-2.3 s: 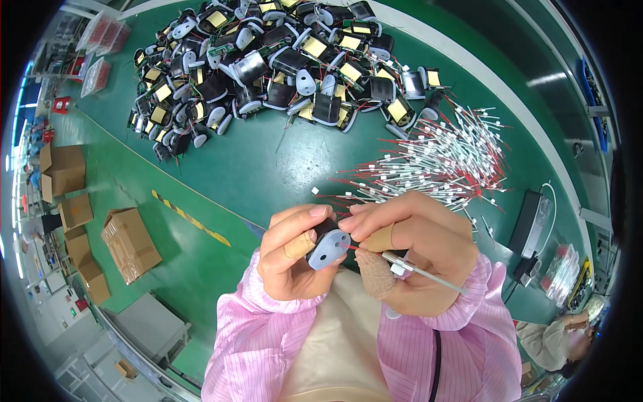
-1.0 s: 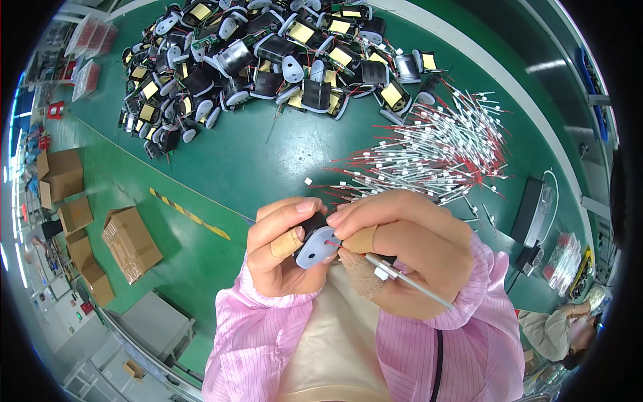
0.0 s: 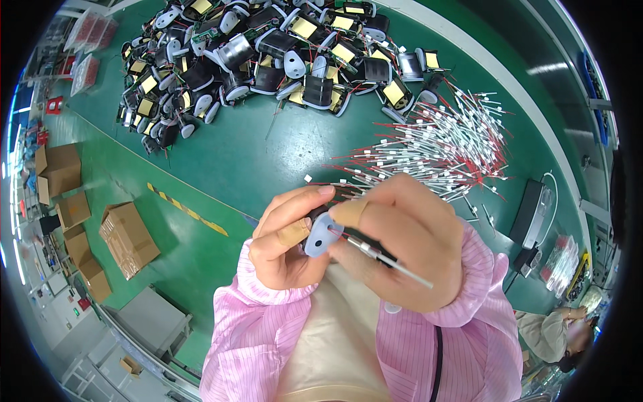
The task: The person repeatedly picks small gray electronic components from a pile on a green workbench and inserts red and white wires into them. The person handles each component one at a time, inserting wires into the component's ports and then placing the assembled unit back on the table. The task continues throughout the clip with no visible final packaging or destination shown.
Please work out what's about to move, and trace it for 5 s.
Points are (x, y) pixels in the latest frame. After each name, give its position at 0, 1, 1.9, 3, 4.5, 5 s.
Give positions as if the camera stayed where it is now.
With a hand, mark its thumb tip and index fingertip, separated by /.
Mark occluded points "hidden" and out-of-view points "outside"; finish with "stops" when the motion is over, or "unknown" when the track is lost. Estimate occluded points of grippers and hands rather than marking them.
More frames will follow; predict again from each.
black component with gray cap: (321, 232) (316, 216) (515, 39) stops
white stem with red wires: (380, 256) (335, 212) outside outside hidden hidden
black component with gray cap: hidden hidden (186, 125) (196, 199) (293, 210) (278, 210)
white stem with red wires: hidden hidden hidden (324, 187) (345, 233) (361, 201)
left hand: (345, 234)/(312, 218) (328, 225)/(324, 197) (196, 129)/(177, 111) (219, 201)/(212, 187) (314, 237)/(321, 235) (308, 230)/(313, 229)
right hand: (349, 245)/(350, 225) (350, 223)/(357, 213) (453, 121)/(440, 106) (329, 188)/(330, 184) (329, 236)/(324, 232) (333, 240)/(328, 216)

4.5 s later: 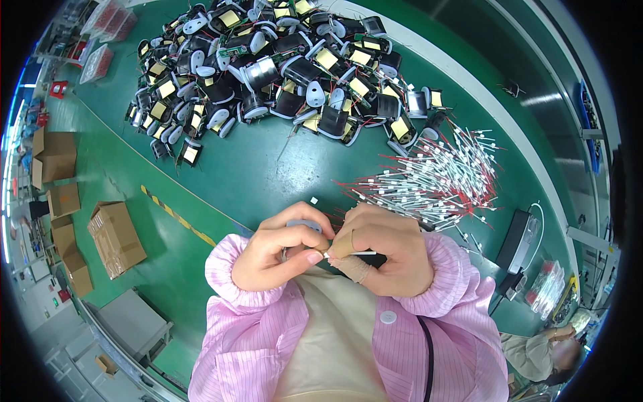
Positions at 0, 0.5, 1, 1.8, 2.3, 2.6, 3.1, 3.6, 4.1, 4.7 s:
black component with gray cap: (301, 230) (289, 229) (300, 238) (317, 251) (321, 254) (319, 254) (317, 255) (322, 245) (325, 239) (333, 239)
white stem with red wires: (350, 253) (365, 225) (381, 240) (388, 255) (384, 261) (382, 265) (374, 274) (364, 262) (338, 233) (340, 240)
left hand: (319, 256)/(325, 254) (316, 249)/(320, 248) (327, 257)/(330, 249) (338, 255)/(311, 220) (337, 259)/(310, 221) (336, 260)/(307, 218) (332, 263)/(299, 212) (333, 265)/(330, 223) (335, 260)/(324, 218) (333, 246)/(330, 218)
right hand: (335, 256)/(333, 251) (340, 259)/(338, 238) (343, 259)/(346, 250) (347, 256)/(348, 249) (348, 257)/(349, 251) (346, 259)/(350, 252) (342, 263)/(351, 257) (344, 265)/(340, 248) (350, 238)/(353, 224) (349, 243)/(357, 242)

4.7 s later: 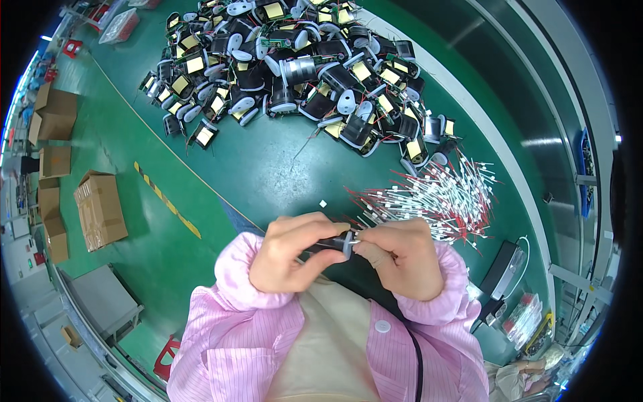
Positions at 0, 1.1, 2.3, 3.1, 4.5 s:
black component with gray cap: (336, 244) (509, 84) stops
white stem with red wires: (356, 242) (502, 78) (502, 78) (502, 78) hidden
black component with gray cap: (205, 135) (265, 167) (323, 234) (320, 225) (339, 240)
white stem with red wires: hidden hidden (350, 249) (394, 237) (426, 230)
left hand: (340, 250)/(343, 221) (269, 177)/(266, 155) (337, 252)/(339, 250) (336, 249)/(342, 245) (360, 262)/(336, 223)
right hand: (357, 249)/(365, 248) (372, 229)/(370, 223) (356, 257)/(362, 250) (350, 282)/(348, 235) (373, 246)/(380, 235)

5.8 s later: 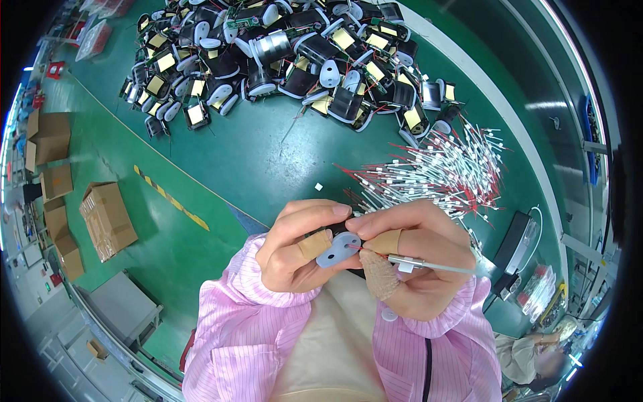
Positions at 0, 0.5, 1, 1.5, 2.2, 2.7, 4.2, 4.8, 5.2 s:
black component with gray cap: (338, 247) (336, 247) (338, 247) (339, 248) (337, 254) (338, 255) (330, 233) (336, 213) (590, 156)
white stem with red wires: (417, 263) (407, 270) (407, 281) (405, 287) (403, 296) (398, 303) (350, 228) (362, 209) (584, 174)
left hand: (361, 259)/(334, 231) (361, 257)/(334, 231) (363, 258)/(337, 235) (368, 256)/(338, 233) (368, 260)/(338, 238) (367, 264)/(337, 242) (334, 235)/(337, 208) (335, 218)/(330, 180) (217, 122)/(185, 109)
right hand: (362, 256)/(366, 243) (358, 255)/(367, 245) (362, 255)/(372, 248) (364, 256)/(372, 249) (366, 267)/(373, 258) (365, 265)/(374, 262) (357, 233)/(365, 231) (369, 210)/(371, 216) (496, 117)/(482, 104)

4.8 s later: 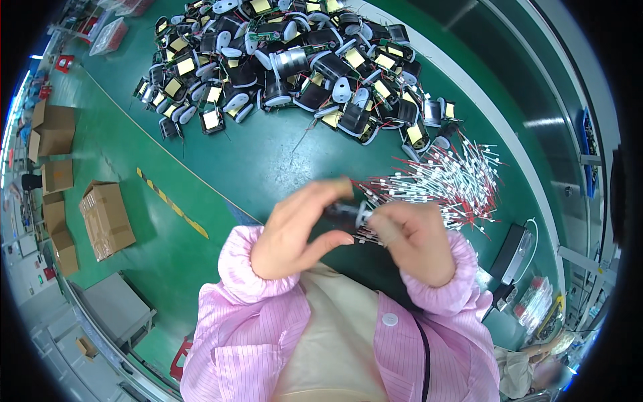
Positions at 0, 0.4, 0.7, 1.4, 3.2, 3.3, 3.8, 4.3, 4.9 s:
black component with gray cap: (348, 215) (580, 166) stops
white stem with red wires: (370, 214) (576, 183) stops
black component with gray cap: (212, 121) (209, 113) (223, 122) (319, 202) (300, 212) (302, 213) (309, 215) (316, 216) (337, 197)
left hand: (342, 223)/(340, 188) (230, 128)/(201, 113) (225, 134)/(216, 128) (302, 186)/(325, 168) (306, 223)/(313, 198) (307, 224)/(314, 200) (316, 222)/(322, 199) (324, 222)/(328, 200) (342, 209)/(351, 183)
right hand: (374, 217)/(375, 223) (493, 133)/(481, 122) (375, 203)/(378, 195) (374, 228)/(377, 218) unknown

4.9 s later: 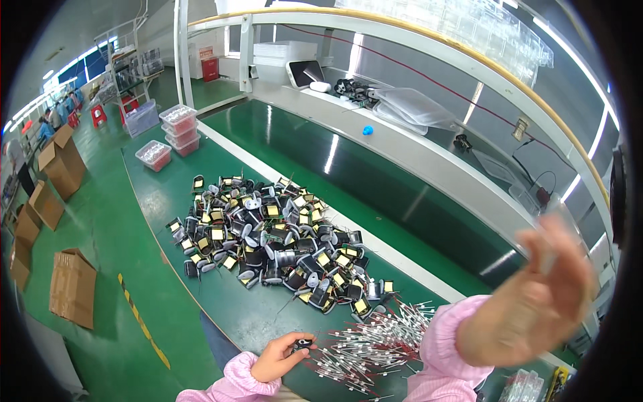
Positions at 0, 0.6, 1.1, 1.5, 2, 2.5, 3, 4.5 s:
black component with gray cap: (302, 346) (316, 301) (462, 151) (462, 149) hidden hidden hidden hidden
black component with gray cap: hidden hidden hidden hidden (226, 292) (228, 301) (250, 324) (300, 358)
left hand: (305, 353)/(312, 337) (296, 350)/(299, 316) (295, 330)/(298, 324) (194, 287)/(181, 260) (225, 301)/(225, 277) (236, 301)/(224, 288) (242, 313)/(253, 307) (308, 363)/(312, 365)
right hand: (538, 287)/(560, 231) (326, 319)/(321, 306) (465, 151)/(470, 146) (473, 144)/(475, 143) (373, 297)/(370, 291) (321, 391)/(316, 376) (322, 377)/(321, 367) (327, 366)/(329, 362)

